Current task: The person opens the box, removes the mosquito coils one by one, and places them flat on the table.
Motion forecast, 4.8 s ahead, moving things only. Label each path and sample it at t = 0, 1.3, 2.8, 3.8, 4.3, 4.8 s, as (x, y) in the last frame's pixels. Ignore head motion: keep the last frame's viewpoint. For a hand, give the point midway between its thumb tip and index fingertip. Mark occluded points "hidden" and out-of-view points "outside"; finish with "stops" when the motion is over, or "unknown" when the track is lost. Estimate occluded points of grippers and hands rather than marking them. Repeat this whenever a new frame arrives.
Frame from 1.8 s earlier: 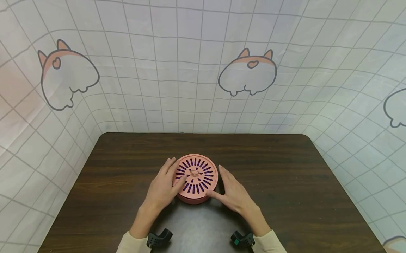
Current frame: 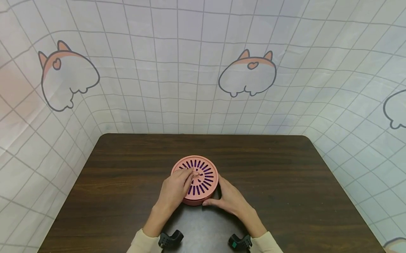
pink round slotted lid: (195, 176) (194, 177) (176, 168) (155, 166) (144, 166) (137, 168)
left hand: (194, 171) (192, 170) (175, 162) (153, 161) (142, 161) (136, 163)

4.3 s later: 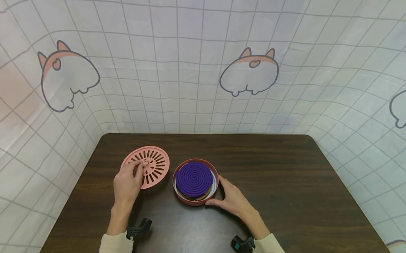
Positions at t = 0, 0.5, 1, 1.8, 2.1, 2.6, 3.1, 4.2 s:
pink round slotted lid: (145, 167) (138, 168) (134, 169) (130, 172) stops
left hand: (144, 162) (137, 163) (133, 165) (130, 168) (129, 169) (129, 169) (129, 169) (134, 166)

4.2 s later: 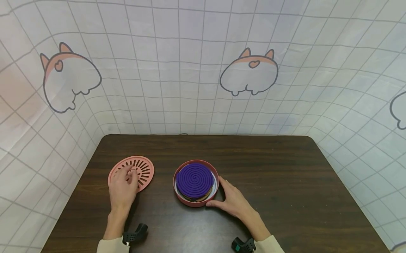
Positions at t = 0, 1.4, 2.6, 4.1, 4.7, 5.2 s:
left hand: (136, 167) (169, 173) (176, 175) stops

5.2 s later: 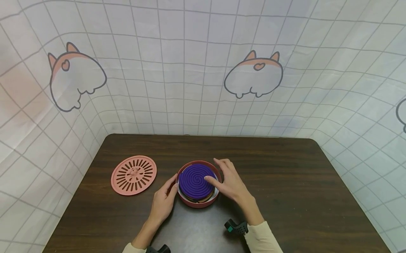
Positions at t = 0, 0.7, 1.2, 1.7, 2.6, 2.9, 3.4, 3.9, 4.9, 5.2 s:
purple mosquito coil: (197, 181) (198, 181) (198, 180) (198, 181) (197, 179) (198, 179) (197, 181) (198, 182) (202, 178) (204, 176)
right hand: (209, 167) (206, 171) (206, 171) (207, 172) (208, 168) (208, 168) (206, 173) (206, 176) (210, 173) (212, 171)

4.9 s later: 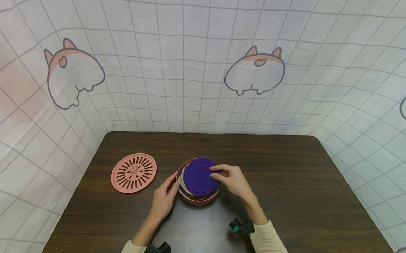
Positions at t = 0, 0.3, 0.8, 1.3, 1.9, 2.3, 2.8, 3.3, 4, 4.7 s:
purple mosquito coil: (202, 176) (205, 174) (209, 166) (216, 158) (223, 151) (226, 150) (229, 148) (230, 149) (233, 150) (233, 147)
right hand: (210, 171) (213, 169) (218, 163) (224, 157) (230, 151) (232, 150) (234, 149) (236, 148) stops

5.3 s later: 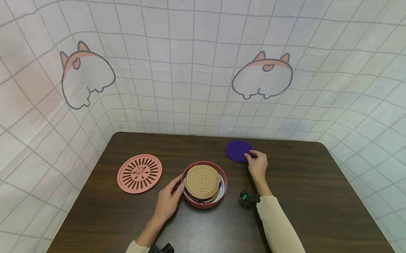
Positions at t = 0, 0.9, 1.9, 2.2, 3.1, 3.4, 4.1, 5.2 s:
right hand: (245, 151) (247, 149) (244, 149) (242, 150) (231, 152) (227, 154) (220, 158) (212, 166)

